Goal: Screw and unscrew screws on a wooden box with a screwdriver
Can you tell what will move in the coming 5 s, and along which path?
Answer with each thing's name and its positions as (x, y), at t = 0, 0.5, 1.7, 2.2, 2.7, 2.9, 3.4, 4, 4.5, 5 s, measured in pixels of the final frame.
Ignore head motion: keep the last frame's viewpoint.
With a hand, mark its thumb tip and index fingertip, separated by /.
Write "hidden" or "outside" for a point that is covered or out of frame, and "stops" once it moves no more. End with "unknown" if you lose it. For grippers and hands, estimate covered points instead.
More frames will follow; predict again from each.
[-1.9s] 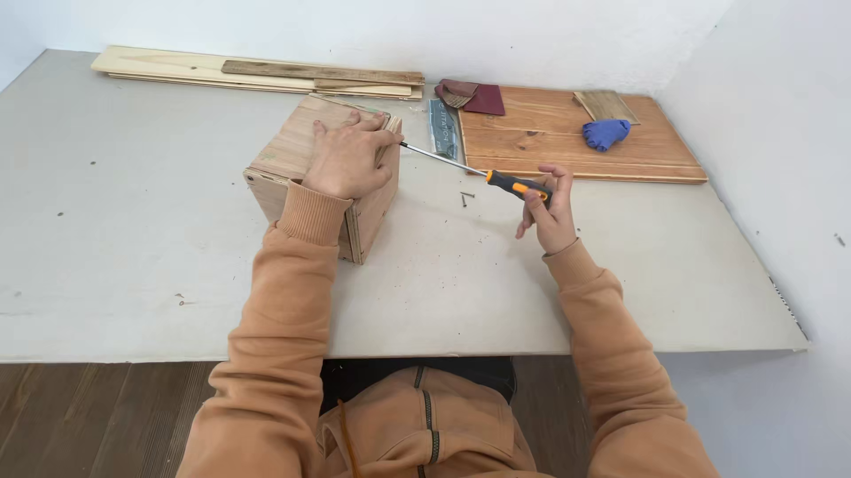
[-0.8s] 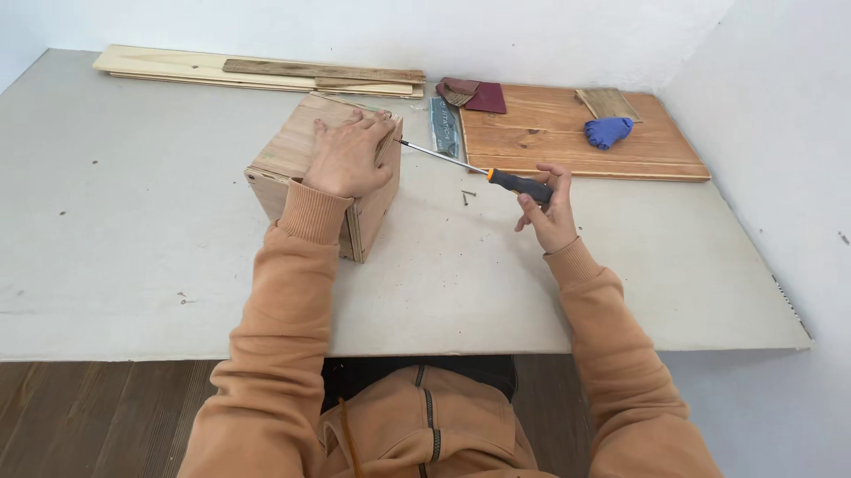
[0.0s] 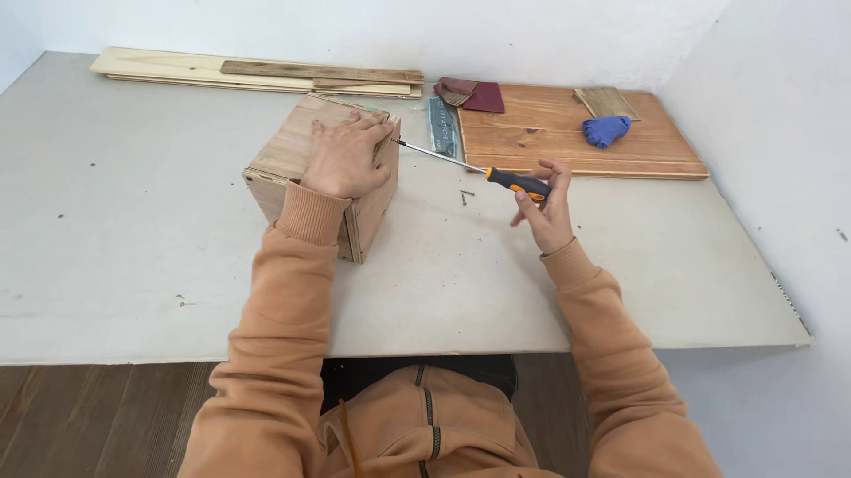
black and orange screwdriver: (491, 174) (488, 176) (486, 195) (487, 192) (488, 192) (489, 190) (486, 191) (484, 197) (485, 194) (487, 187)
left hand: (380, 169)/(394, 127) (379, 169)/(394, 130) (391, 155)/(400, 127) (393, 155)/(401, 127) (393, 156)/(401, 126) (392, 156)/(401, 126) (389, 168)/(401, 123) stops
right hand: (518, 191)/(541, 161) (534, 183)/(537, 167) (501, 215)/(503, 196) (500, 211)/(504, 187) (498, 211)/(498, 182) (499, 202)/(501, 188) (497, 202)/(502, 190) (506, 188)/(501, 207) (503, 206)/(509, 197) (510, 206)/(514, 186)

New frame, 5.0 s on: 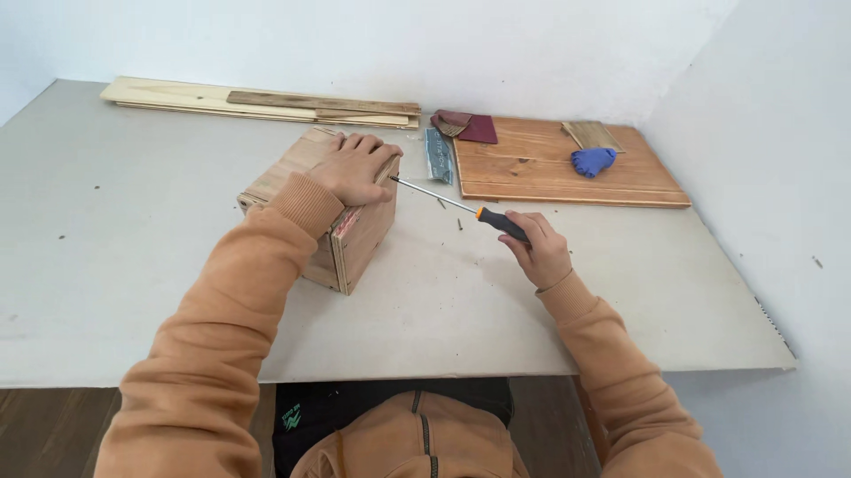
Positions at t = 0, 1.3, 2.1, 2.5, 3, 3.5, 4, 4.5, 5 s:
right hand: (503, 232)/(506, 213) (501, 238)/(513, 225) (501, 238)/(505, 224) (508, 232)/(498, 235) (497, 240)/(498, 232) (491, 240)/(501, 230) (486, 238)/(492, 235) (490, 229)/(497, 224) (484, 234)/(488, 232)

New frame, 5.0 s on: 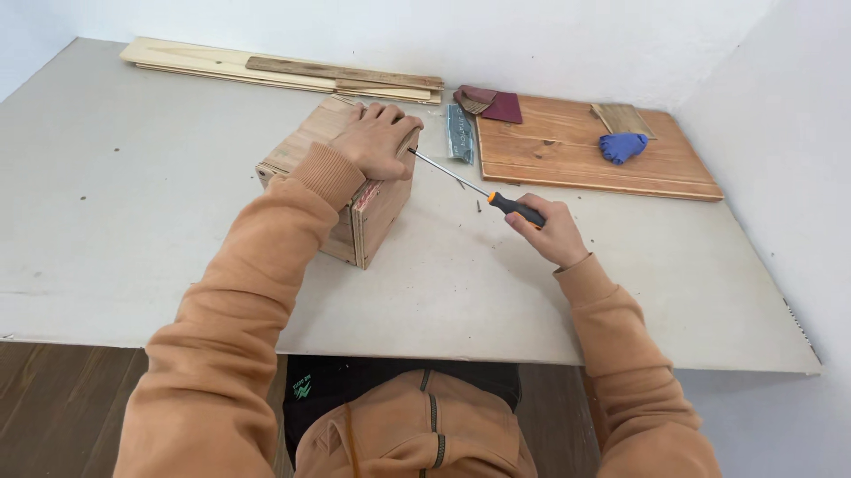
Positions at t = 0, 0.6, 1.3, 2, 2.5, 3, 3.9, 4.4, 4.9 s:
plywood box: (340, 179) (343, 178) (362, 165) (341, 183) (349, 184) (345, 174) (372, 177) (368, 174) (358, 168)
black and orange screwdriver: (492, 198) (538, 197) (588, 238) (587, 241) (587, 241) (587, 241) (587, 241) (587, 241) (563, 202)
dark metal screw: (479, 206) (479, 206) (479, 206) (479, 206) (477, 202) (452, 201) (424, 205) (420, 200) (414, 194)
left hand: (406, 175)/(420, 125) (409, 146)/(395, 108) (364, 115)/(317, 94) (264, 172)/(277, 174) (353, 149)/(316, 138) (340, 116)/(304, 124) (332, 176)/(312, 172) (438, 213)/(439, 192) (413, 214)/(412, 192)
right hand: (508, 217)/(511, 214) (553, 212)/(554, 219) (576, 241)/(581, 226) (484, 199)/(485, 197) (481, 208)/(485, 208) (451, 204)/(450, 206) (427, 209)/(426, 205) (529, 211)/(536, 188) (564, 217)/(567, 200)

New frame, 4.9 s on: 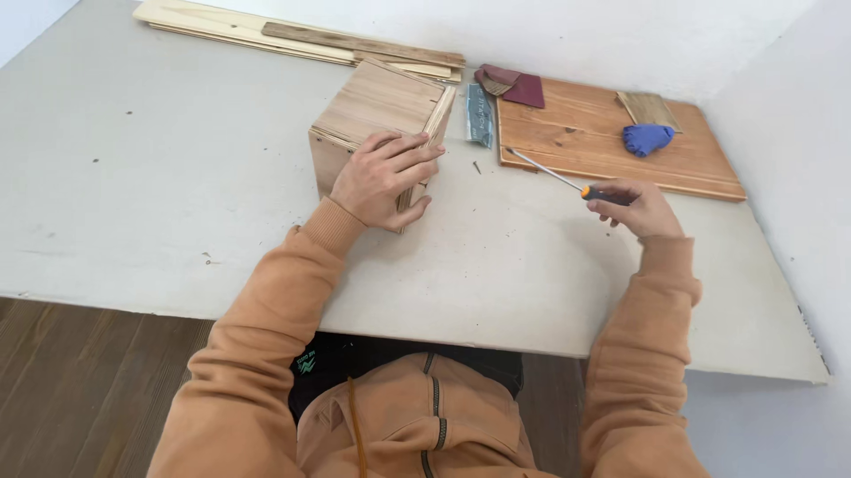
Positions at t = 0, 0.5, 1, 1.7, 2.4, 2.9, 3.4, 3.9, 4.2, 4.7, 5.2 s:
black and orange screwdriver: (586, 193) (537, 192) (534, 193) (531, 192) (528, 181) stops
dark metal screw: (437, 174) (432, 168) (432, 173) (432, 171) (423, 168) stops
left hand: (433, 195)/(434, 172) (431, 171)/(424, 169) (432, 172)/(425, 172) (435, 175)/(424, 169) (426, 173)/(409, 120) (424, 175)/(411, 120) stops
right hand: (586, 208)/(589, 191) (551, 205)/(560, 181) (547, 208)/(556, 186) (542, 207)/(552, 186) (575, 177)/(568, 169) (557, 193)/(572, 161) (564, 184)/(578, 158) (572, 181)/(578, 156) (565, 186)/(580, 159) (560, 198)/(579, 165) (561, 193)/(577, 165)

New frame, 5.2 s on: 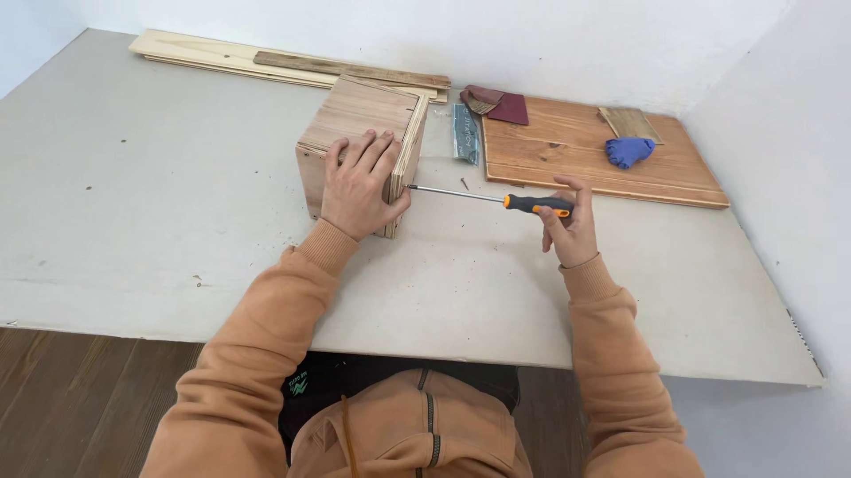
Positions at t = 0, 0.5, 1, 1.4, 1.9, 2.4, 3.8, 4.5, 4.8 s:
black and orange screwdriver: (508, 200) (501, 205) (501, 207) (501, 208) (499, 206) (499, 206) (492, 214) stops
right hand: (544, 205)/(558, 178) (529, 219)/(550, 185) (531, 216)/(553, 188) (543, 210)/(553, 190) (534, 220)/(556, 186) (529, 222)/(550, 190) (537, 214)/(526, 224) (529, 223)/(532, 214) (525, 231)/(537, 211)

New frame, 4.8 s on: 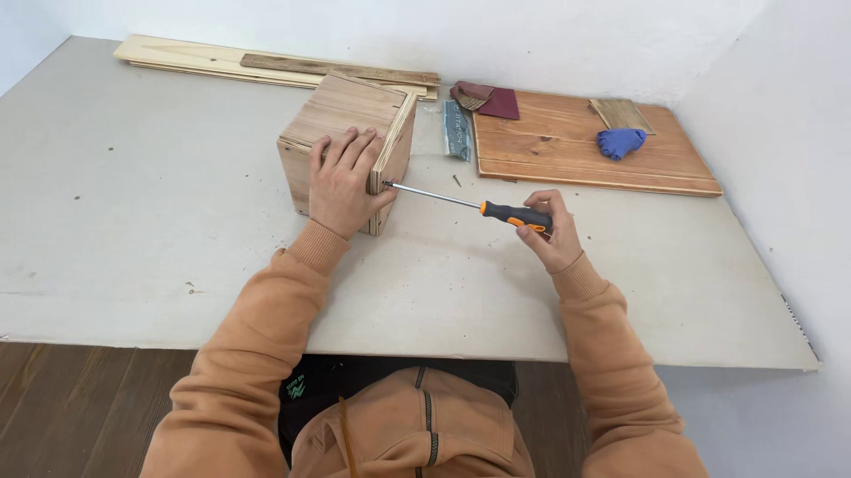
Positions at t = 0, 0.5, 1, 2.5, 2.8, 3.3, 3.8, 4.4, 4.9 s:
black and orange screwdriver: (484, 207) (485, 207) (484, 210) (482, 208) (482, 211) (479, 214) (511, 218) (534, 220) (534, 220)
right hand: (518, 226)/(530, 205) (521, 224)/(529, 206) (517, 222)/(522, 210) (516, 218)/(515, 210) (525, 214)/(513, 219) (522, 211)/(506, 224) (545, 212)/(538, 215) (539, 216)/(536, 201) (508, 180)/(520, 183)

